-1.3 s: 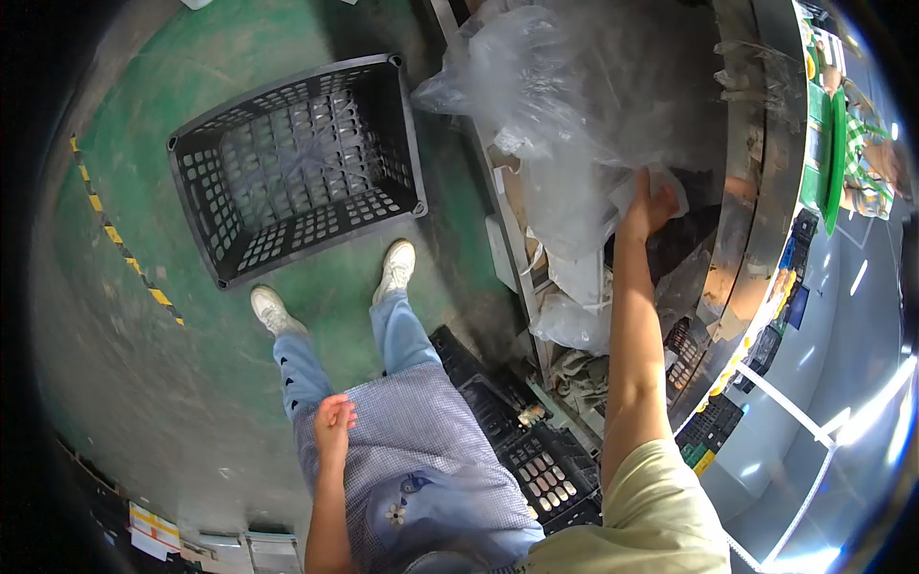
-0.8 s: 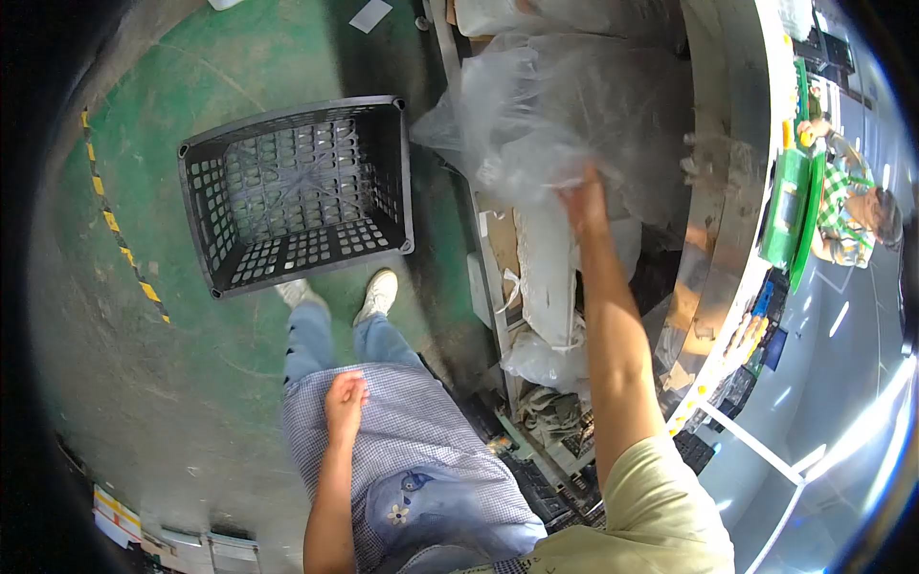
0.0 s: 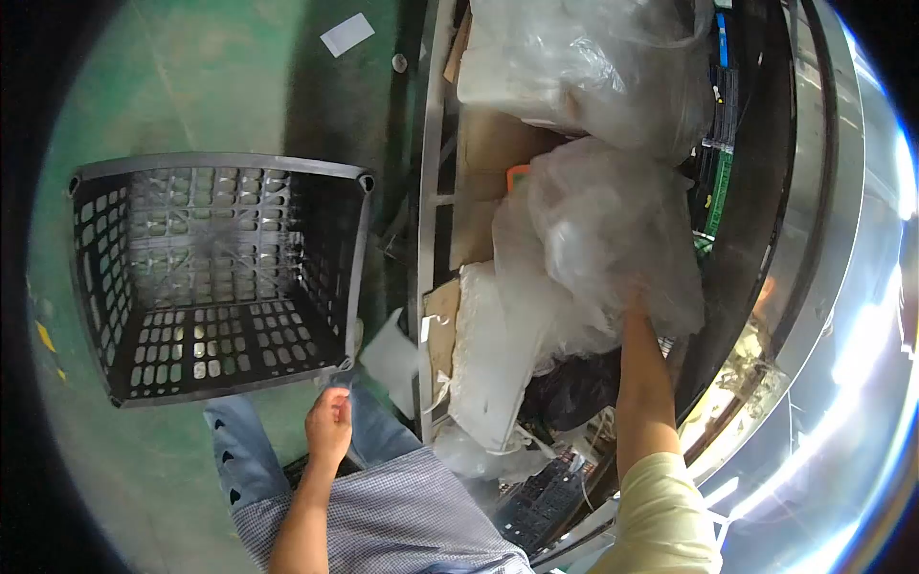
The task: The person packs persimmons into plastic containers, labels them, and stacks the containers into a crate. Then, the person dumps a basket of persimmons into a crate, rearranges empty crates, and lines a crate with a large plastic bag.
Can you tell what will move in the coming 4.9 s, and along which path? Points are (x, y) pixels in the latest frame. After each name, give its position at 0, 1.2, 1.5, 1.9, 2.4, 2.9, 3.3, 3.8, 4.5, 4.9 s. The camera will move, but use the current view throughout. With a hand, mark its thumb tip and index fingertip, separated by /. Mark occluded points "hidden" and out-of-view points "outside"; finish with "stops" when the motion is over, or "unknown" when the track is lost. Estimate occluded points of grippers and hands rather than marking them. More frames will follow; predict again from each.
crumpled translucent plastic bag: (603, 237) (583, 234) (598, 235) (580, 271) (658, 329) stops
large clear plastic bag: (581, 445) (581, 445) (581, 445) (581, 445) (581, 445) (581, 445) (549, 503) (547, 545) outside outside
left hand: (349, 404)/(345, 396) (370, 355)/(369, 352) (370, 355)/(369, 350) (378, 356)/(377, 353) (313, 427)/(314, 420) (365, 514)/(365, 507) (412, 538)/(414, 532) (483, 554)/(467, 535) outside unknown
right hand: (609, 265)/(630, 256) (563, 250)/(593, 230) (607, 234)/(620, 222) (592, 227)/(611, 215) (564, 391)/(572, 378) (540, 467)/(535, 470) (530, 526)/(530, 531) outside outside/(452, 566) outside

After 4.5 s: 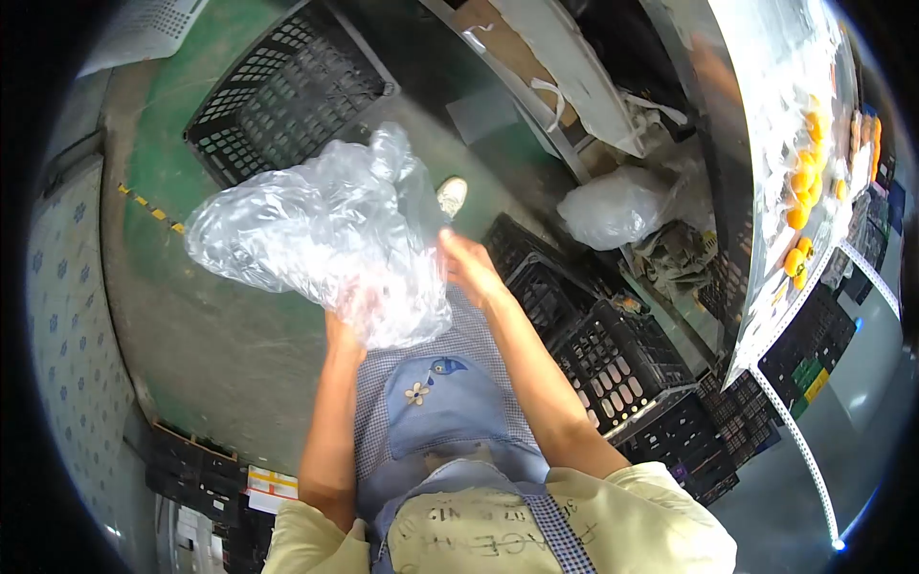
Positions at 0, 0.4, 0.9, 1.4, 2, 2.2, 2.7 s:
large clear plastic bag: (330, 237) (213, 198) (137, 175) (122, 259) (115, 236) (150, 183) (190, 135)
left hand: (365, 282)/(360, 269) (225, 309)/(199, 296) (136, 234)/(142, 223) (76, 318)/(86, 306) (63, 349)/(81, 319) (99, 285)/(99, 263) (138, 231)/(159, 236)
right hand: (449, 231)/(457, 227) (226, 210)/(238, 202) (129, 106)/(147, 67) (189, 113)/(179, 62) (200, 73)/(214, 72) (246, 16)/(268, 17) (292, 38)/(319, 22)

